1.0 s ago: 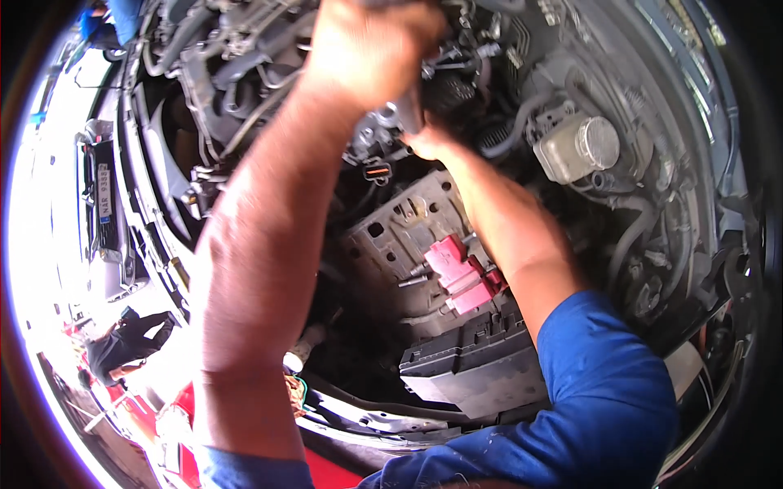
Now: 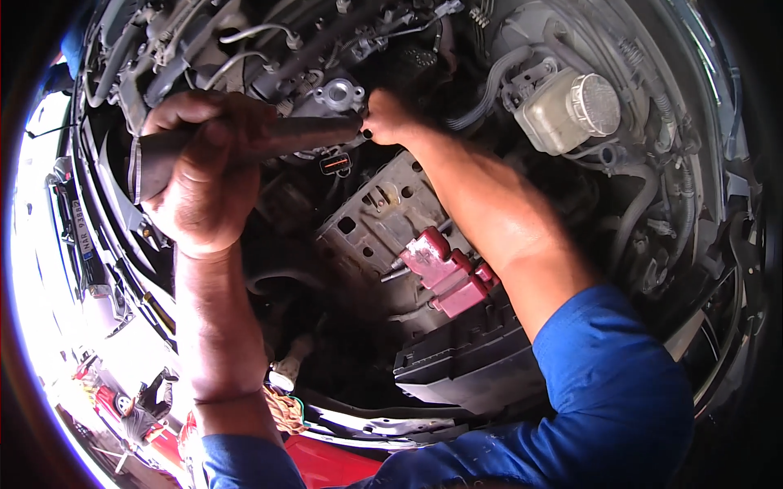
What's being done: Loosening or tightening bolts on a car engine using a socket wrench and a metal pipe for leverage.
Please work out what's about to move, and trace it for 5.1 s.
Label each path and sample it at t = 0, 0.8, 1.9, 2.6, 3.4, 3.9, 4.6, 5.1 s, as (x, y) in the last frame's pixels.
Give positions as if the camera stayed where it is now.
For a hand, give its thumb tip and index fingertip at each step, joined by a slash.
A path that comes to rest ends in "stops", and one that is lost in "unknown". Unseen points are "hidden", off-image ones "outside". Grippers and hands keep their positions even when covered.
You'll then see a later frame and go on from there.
dark metal pipe: (259, 138) (282, 118) (292, 93) (251, 127) (263, 94) (304, 177) outside (282, 77)
socket wrench: (365, 120) (357, 117) (357, 113) (371, 116) (402, 99) (406, 73) (406, 62) (406, 54)
left hand: (206, 140)/(209, 100) (191, 106)/(229, 54) (219, 48)/(254, 12) (218, 115)/(229, 95) (286, 95)/(293, 67) (250, 252)/(236, 195) outside (229, 87)/(221, 22)
right hand: (356, 123)/(355, 117) (353, 120)/(356, 114) (354, 118)/(356, 111) (363, 127)/(371, 114) (385, 104)/(395, 95) (393, 81)/(407, 59) (401, 58)/(417, 35) (390, 66)/(397, 51)

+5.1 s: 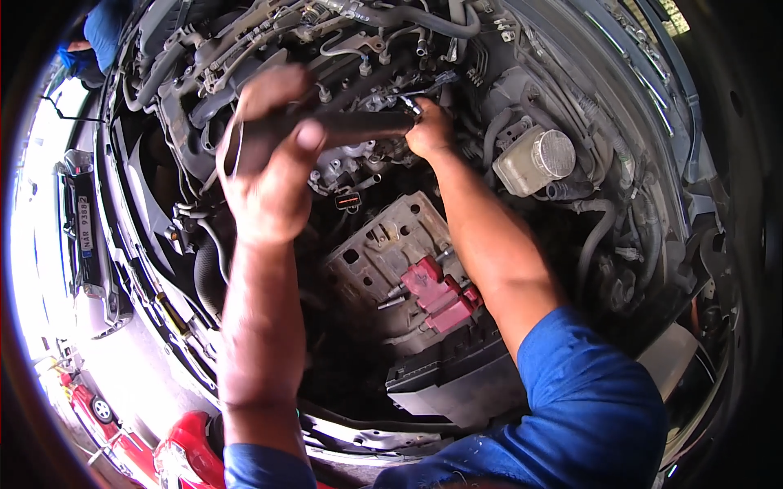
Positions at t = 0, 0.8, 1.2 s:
dark metal pipe: (333, 130) (386, 77) (318, 161)
left hand: (297, 130)/(290, 79) (380, 6)/outside (267, 175)/(257, 145)

